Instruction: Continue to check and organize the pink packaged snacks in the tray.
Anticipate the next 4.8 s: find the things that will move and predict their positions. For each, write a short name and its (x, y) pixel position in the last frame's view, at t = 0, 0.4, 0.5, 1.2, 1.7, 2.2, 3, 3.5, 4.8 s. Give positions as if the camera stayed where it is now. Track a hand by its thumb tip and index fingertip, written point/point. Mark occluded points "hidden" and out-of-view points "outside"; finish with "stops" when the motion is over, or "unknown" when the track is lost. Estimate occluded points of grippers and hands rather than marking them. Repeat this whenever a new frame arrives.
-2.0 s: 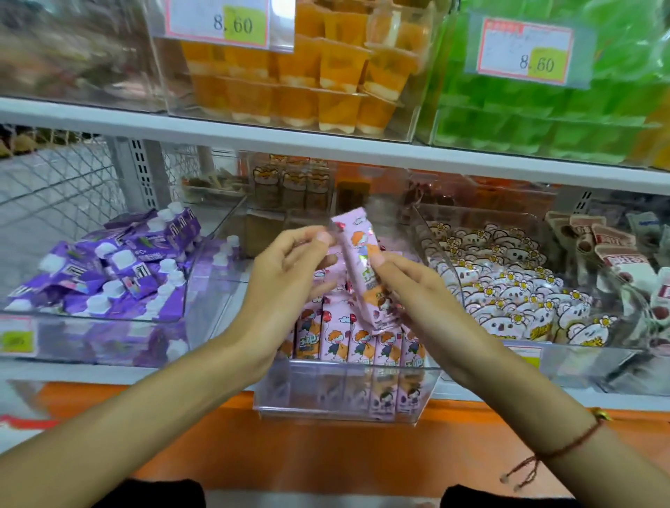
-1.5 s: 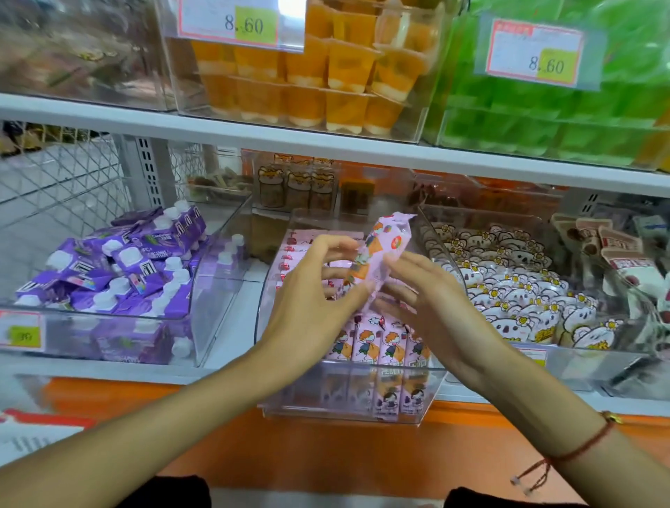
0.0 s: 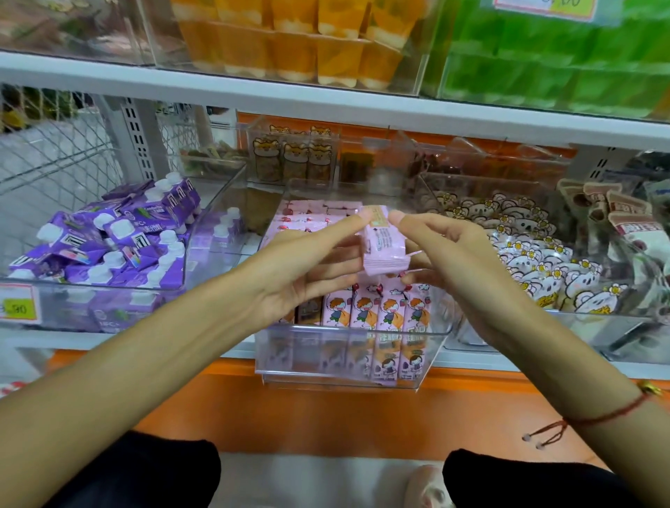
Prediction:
pink cartoon snack packet: (382, 240) (361, 208) (365, 208) (350, 177) (363, 183) (374, 190) hidden hidden hidden
pink cartoon snack packet: hidden hidden hidden hidden hidden hidden hidden (367, 179) (382, 229)
left hand: (375, 214)/(373, 236) (365, 211)/(367, 215) (365, 209)/(366, 213) (335, 201)/(319, 172) (370, 192)/(357, 171) (378, 189)/(379, 166) (374, 207)/(370, 208) (350, 149)/(349, 151) (375, 243)/(381, 214)
right hand: (390, 216)/(378, 219) (374, 233)/(384, 196) (366, 245)/(381, 206) (402, 228)/(416, 198) (366, 296)/(360, 273) (369, 298)/(357, 269) (425, 259)/(424, 230) (424, 247)/(430, 217) (391, 224)/(386, 208)

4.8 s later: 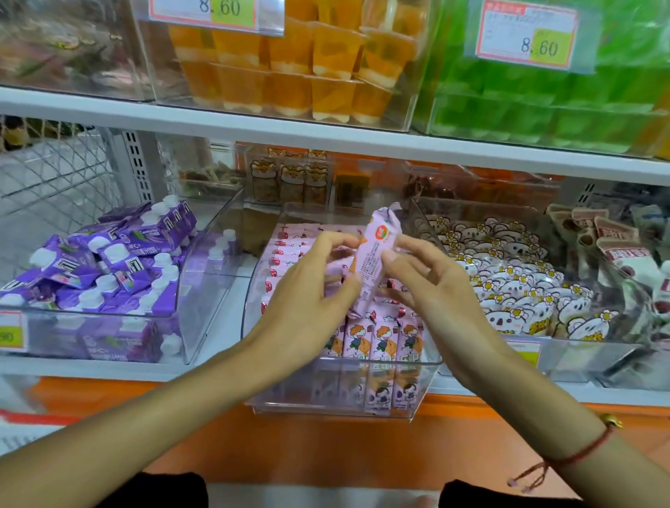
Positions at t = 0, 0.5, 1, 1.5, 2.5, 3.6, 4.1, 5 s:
pink cartoon snack packet: (374, 258) (368, 263) (378, 278) (367, 245) (381, 236) (381, 212) hidden hidden
left hand: (366, 271)/(372, 243) (362, 264)/(377, 249) (372, 254)/(378, 273) (356, 269)/(362, 224) (365, 242)/(364, 208) (363, 246)/(371, 241) (358, 238)/(371, 232) (348, 178)/(349, 178)
right hand: (382, 253)/(378, 236) (378, 262)/(380, 244) (381, 249)/(373, 262) (375, 291)/(385, 251) (382, 267)/(390, 225) (365, 227)/(375, 195) (382, 244)/(373, 245) (362, 322)/(354, 297)

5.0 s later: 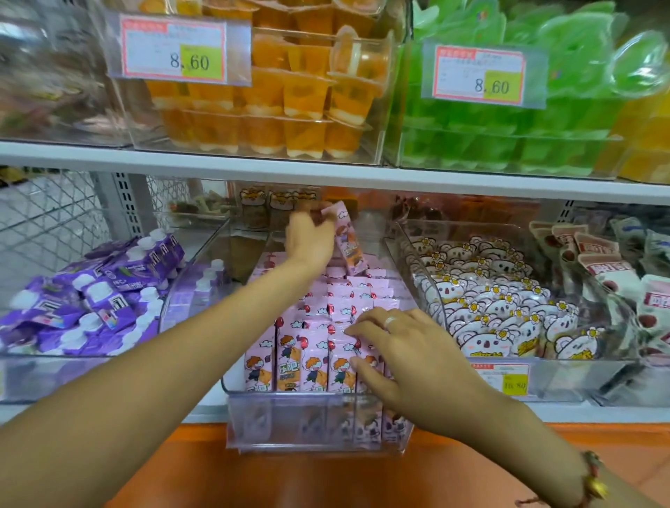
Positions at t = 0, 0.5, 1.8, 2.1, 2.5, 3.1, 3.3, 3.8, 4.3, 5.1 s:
pink cartoon snack packet: (347, 239) (331, 297) (361, 286) (359, 294) (358, 292) (341, 263) (343, 269) (378, 253) (420, 253) (355, 250)
left hand: (330, 208)/(331, 207) (310, 261)/(319, 254) (364, 312)/(354, 279) (358, 289)/(364, 288) (358, 290)/(363, 284) (349, 287)/(344, 265) (348, 275)/(347, 260) (386, 277)/(379, 234) (350, 259)/(354, 251) (327, 259)/(330, 260)
right hand: (346, 353)/(339, 326) (336, 304)/(337, 269) (354, 296)/(376, 273) (366, 285)/(362, 270) (363, 288)/(365, 272) (346, 326)/(371, 254) (359, 306)/(367, 269) (370, 269)/(381, 240) (417, 257)/(436, 246) (355, 247)/(351, 229)

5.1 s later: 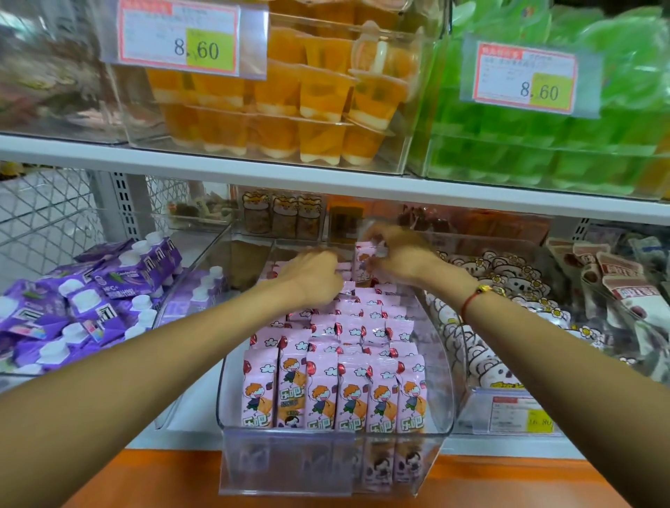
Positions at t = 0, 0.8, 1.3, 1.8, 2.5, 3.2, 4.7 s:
pink cartoon snack packet: hidden hidden (342, 244) (348, 303) (371, 308) (370, 334) (468, 277)
left hand: (334, 272)/(337, 273) (367, 288)/(362, 284) (316, 216)/(318, 215) (314, 266)/(326, 255) (360, 330)/(368, 289) (369, 315)/(384, 333) (364, 285)/(372, 265)
right hand: (364, 260)/(360, 240) (371, 349)/(362, 338) (367, 347)/(360, 340) (338, 315)/(332, 303) (382, 298)/(363, 282) (374, 300)/(370, 301) (470, 268)/(470, 263)

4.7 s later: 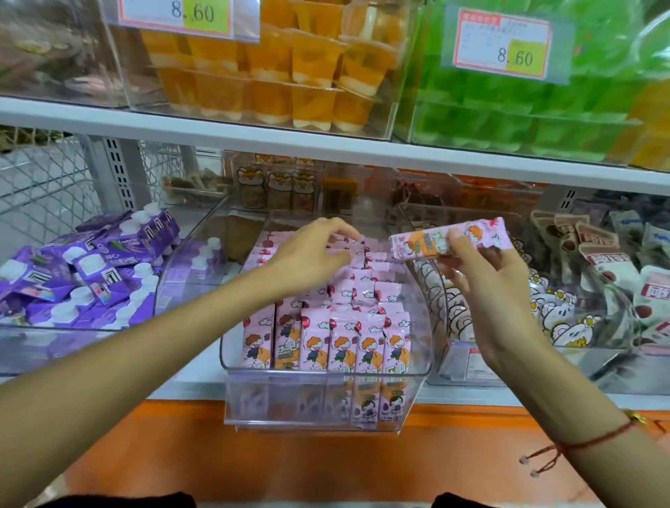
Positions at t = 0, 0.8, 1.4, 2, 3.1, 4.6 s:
pink cartoon snack packet: (450, 240) (374, 225) hidden hidden hidden hidden
pink cartoon snack packet: hidden hidden hidden (383, 228) (366, 243) (353, 242)
left hand: (354, 250)/(363, 232) (351, 268)/(361, 256) (347, 273)/(360, 260) (351, 272)/(357, 259) (374, 279)/(359, 241) (352, 267)/(361, 229)
right hand: (451, 231)/(453, 228) (372, 223)/(381, 214) (356, 257)/(353, 250) (405, 203)/(407, 203) (374, 234)/(384, 217) (356, 269)/(363, 236)

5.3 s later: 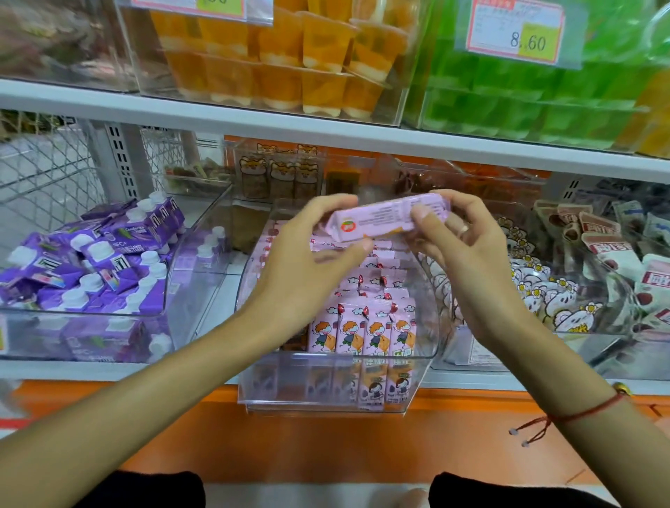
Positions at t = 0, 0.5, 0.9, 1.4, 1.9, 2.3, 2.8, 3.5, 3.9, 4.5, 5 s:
pink cartoon snack packet: (385, 218) (348, 216) (353, 237) (368, 241) hidden hidden hidden hidden hidden hidden hidden
pink cartoon snack packet: hidden hidden hidden hidden hidden (375, 252) (366, 248) (383, 223) (382, 229) (381, 232) (393, 254)
left hand: (367, 244)/(356, 191) (335, 227)/(330, 193) (349, 242)/(355, 208) (375, 238)/(370, 218) (373, 259)/(367, 254) (379, 239)/(375, 239) (369, 235)/(373, 214) (368, 237)/(371, 222) (381, 263)/(370, 233) (375, 255)/(375, 227) (382, 246)/(396, 256)
right hand: (415, 210)/(423, 194) (377, 275)/(374, 249) (356, 315)/(348, 293) (356, 317)/(346, 294) (360, 323)/(346, 291) (406, 264)/(396, 239) (359, 253)/(364, 222) (406, 204)/(380, 209) (392, 216)/(392, 214) (381, 239)/(388, 211) (400, 228)/(394, 226)

